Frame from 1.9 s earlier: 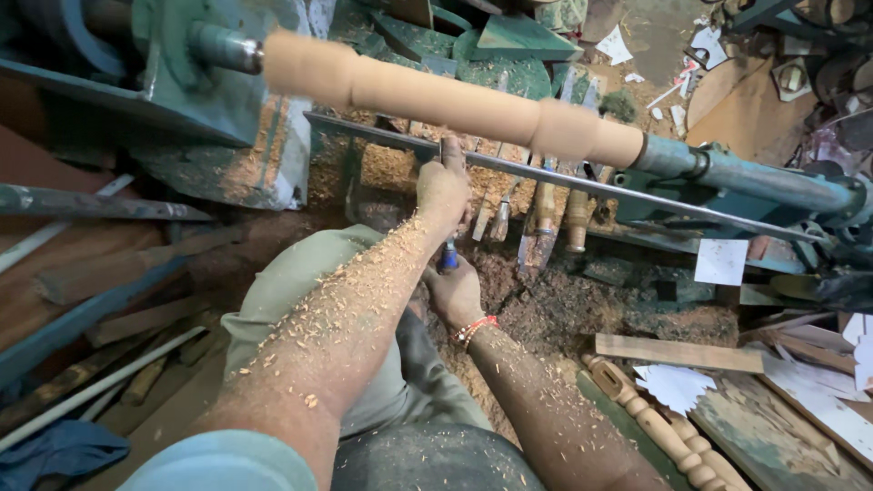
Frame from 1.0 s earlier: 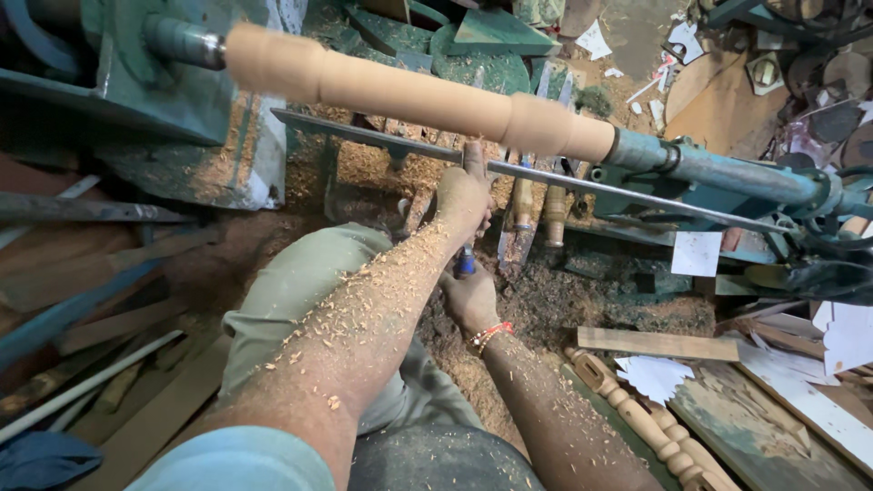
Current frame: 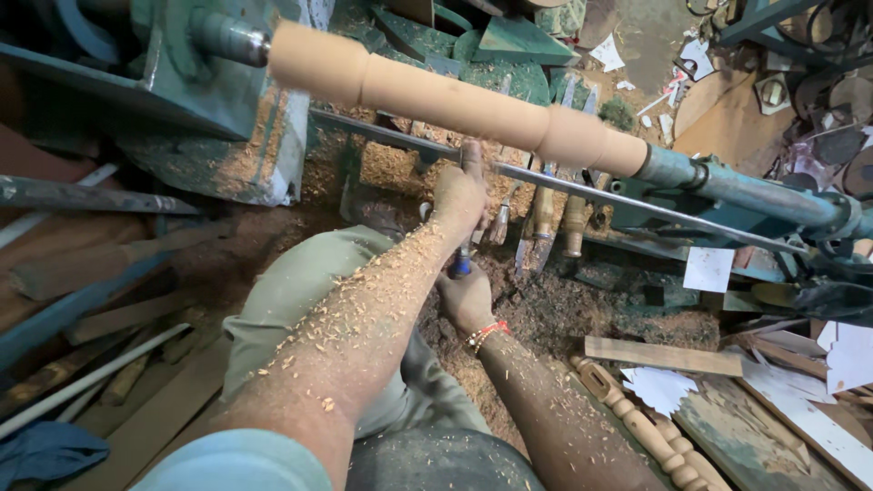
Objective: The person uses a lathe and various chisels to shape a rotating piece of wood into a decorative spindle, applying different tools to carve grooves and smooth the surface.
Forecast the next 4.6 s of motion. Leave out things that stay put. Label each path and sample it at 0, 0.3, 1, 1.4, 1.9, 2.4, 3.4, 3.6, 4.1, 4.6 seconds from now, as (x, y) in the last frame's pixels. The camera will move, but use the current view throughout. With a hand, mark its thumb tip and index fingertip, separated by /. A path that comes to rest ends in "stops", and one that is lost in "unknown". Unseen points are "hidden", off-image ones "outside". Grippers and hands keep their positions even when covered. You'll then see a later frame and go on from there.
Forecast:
blue-handled gouge chisel: (465, 232) (454, 230) (477, 244) (500, 339) (504, 293) (492, 254) (503, 241) (505, 242) (510, 248) (515, 248)
left hand: (473, 140)/(483, 193) (459, 137)/(469, 185) (478, 154)/(490, 205) (478, 196)/(461, 211) (468, 188)/(447, 195) (492, 189)/(502, 207) (507, 169)/(515, 195) (510, 168)/(516, 195) (515, 166)/(517, 204) (518, 170)/(522, 208)
right hand: (433, 273)/(443, 276) (424, 272)/(438, 273) (449, 290)/(465, 294) (530, 369)/(532, 367) (509, 343)/(523, 333) (475, 301)/(484, 298) (479, 287)/(491, 291) (478, 286)/(490, 289) (481, 296)/(493, 297) (491, 299)/(503, 298)

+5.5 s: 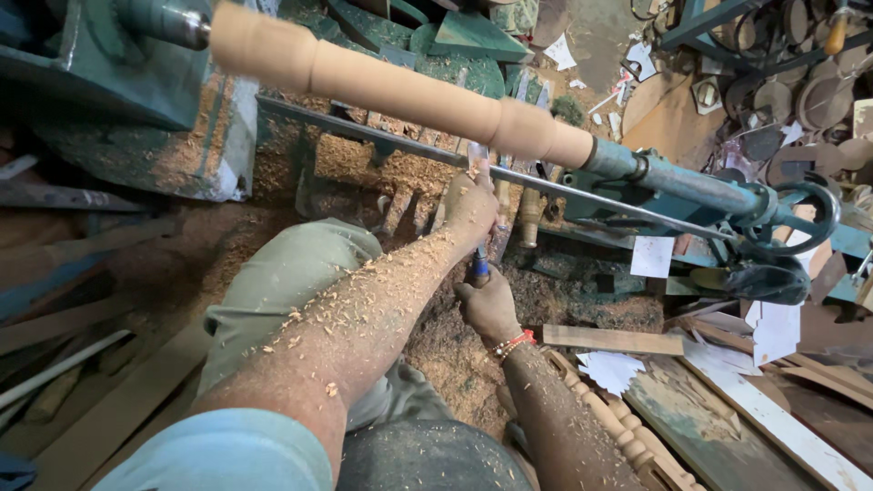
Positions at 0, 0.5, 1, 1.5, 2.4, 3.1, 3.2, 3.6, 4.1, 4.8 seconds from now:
blue-handled gouge chisel: (480, 237) (480, 238) (478, 234) (458, 230) (468, 285) (475, 244) (469, 243) (470, 236) (468, 230) (452, 230)
left hand: (488, 159)/(491, 195) (490, 162)/(486, 189) (486, 156)/(490, 194) (463, 150)/(472, 191) (458, 190)/(424, 205) (453, 174)/(465, 207) (457, 173)/(470, 202) (463, 172)/(476, 188) (469, 156)/(478, 196) (452, 144)/(465, 192)
right hand: (455, 285)/(466, 282) (455, 286)/(467, 280) (455, 284)/(466, 283) (434, 281)/(446, 279) (481, 332)/(487, 328) (474, 299)/(481, 294) (463, 298)/(471, 293) (453, 288)/(462, 287) (443, 282)/(454, 281) (424, 278)/(437, 277)

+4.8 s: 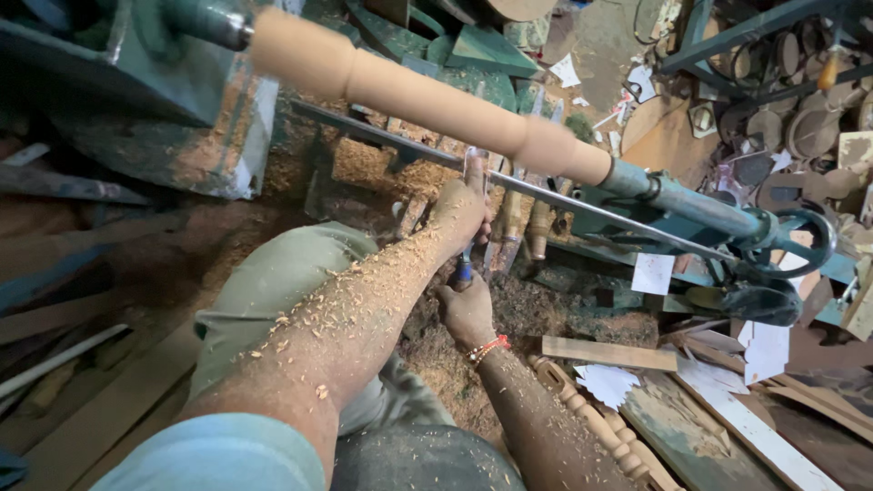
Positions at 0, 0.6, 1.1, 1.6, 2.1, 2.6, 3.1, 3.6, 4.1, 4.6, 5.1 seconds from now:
blue-handled gouge chisel: (468, 239) (439, 226) (407, 216) (383, 209) (372, 207) (355, 201) (346, 201) (359, 195) (459, 271) (505, 302) (499, 238)
left hand: (475, 154)/(484, 202) (446, 139)/(454, 189) (414, 127)/(424, 174) (390, 119)/(404, 165) (378, 118)/(405, 156) (365, 112)/(395, 149) (346, 106)/(385, 142) (345, 105)/(393, 145) (463, 206)/(454, 216) (522, 260)/(485, 265) (464, 274)/(460, 272)
right hand: (436, 285)/(448, 284) (409, 273)/(417, 272) (374, 261)/(380, 256) (348, 256)/(361, 251) (338, 258)/(359, 240) (320, 247)/(346, 223) (318, 249)/(341, 228) (339, 248)/(360, 225) (460, 315)/(467, 298) (487, 359)/(498, 340) (481, 278)/(486, 275)

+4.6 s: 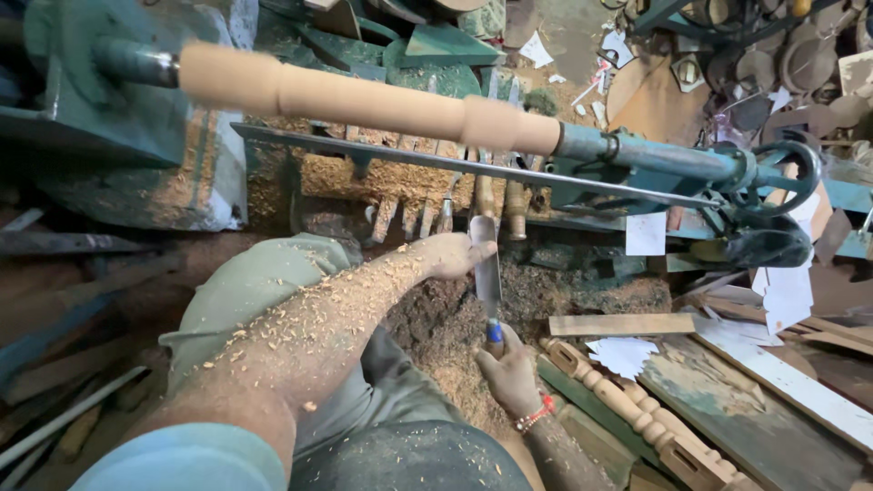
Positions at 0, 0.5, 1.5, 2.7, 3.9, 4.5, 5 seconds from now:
blue-handled gouge chisel: (488, 293) (472, 231) (502, 351) (349, 215) (339, 214) stops
left hand: (495, 248)/(466, 261) (439, 273)/(438, 272) (325, 301)/(324, 284) (333, 143)/(364, 156) (343, 138)/(367, 163) (341, 135)/(371, 163) (337, 129)/(366, 165)
right hand: (479, 352)/(488, 332) (461, 274)/(467, 270) (498, 381)/(502, 378) (321, 274)/(334, 250) (295, 263)/(314, 249) (344, 244)/(318, 243) (343, 244)/(311, 242)

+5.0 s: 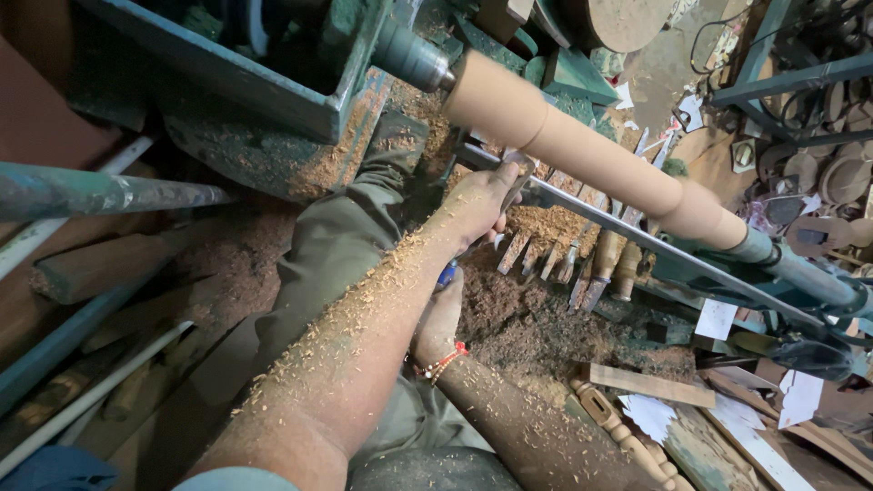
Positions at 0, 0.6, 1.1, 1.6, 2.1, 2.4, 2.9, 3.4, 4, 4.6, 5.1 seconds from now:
blue-handled gouge chisel: (471, 243) (475, 245) (478, 244) (479, 239) (483, 244) (484, 241) (482, 237) (486, 237) (487, 251) (485, 239) (483, 237)
left hand: (512, 162)/(515, 202) (516, 168)/(521, 204) (518, 169)/(521, 208) (516, 163)/(523, 199) (524, 164)/(528, 203) (524, 167)/(526, 203) (522, 164)/(525, 195) (520, 164)/(527, 197) (532, 171)/(531, 205) (528, 169)/(530, 194) (525, 169)/(526, 199)
right hand: (455, 267)/(422, 255) (415, 274)/(437, 259) (457, 269)/(439, 256) (410, 272)/(426, 257) (413, 274)/(427, 261) (445, 267)/(439, 256) (446, 263)/(435, 254) (413, 269)/(420, 264) (405, 280)/(408, 268) (464, 264)/(428, 252) (452, 267)/(432, 258)

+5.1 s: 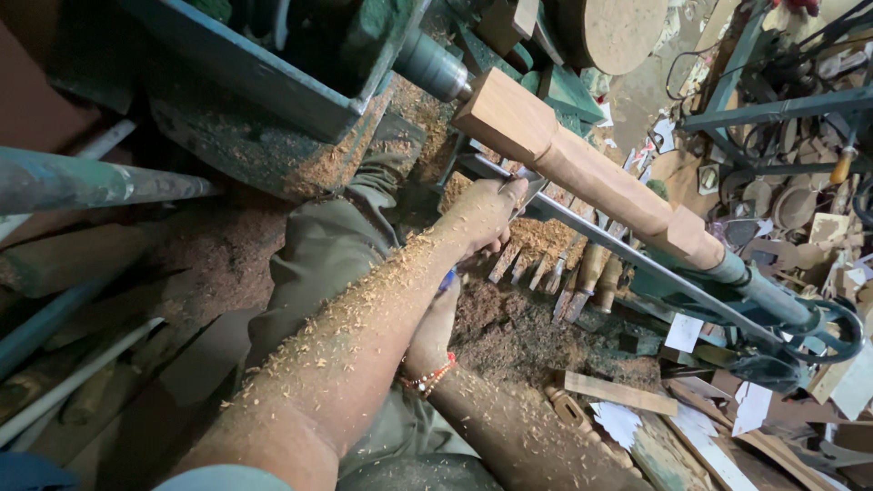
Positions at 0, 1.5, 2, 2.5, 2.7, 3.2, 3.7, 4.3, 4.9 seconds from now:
blue-handled gouge chisel: (475, 247) (470, 246) (468, 246) (469, 248) (471, 249) (481, 263) (493, 271) stops
left hand: (520, 183)/(518, 211) (518, 179)/(516, 201) (514, 177)/(513, 204) (518, 179)/(512, 211) (522, 180)/(518, 212) (530, 197)/(524, 226) (541, 205)/(535, 237) (544, 209)/(540, 229) (533, 207)/(530, 243)
right hand: (443, 275)/(422, 264) (455, 115)/(463, 105) (455, 104)/(465, 93) (440, 272)/(413, 262) (445, 277)/(412, 266) (411, 288)/(435, 271) (431, 300)/(450, 283) (434, 295)/(446, 282) (431, 303)/(440, 294)

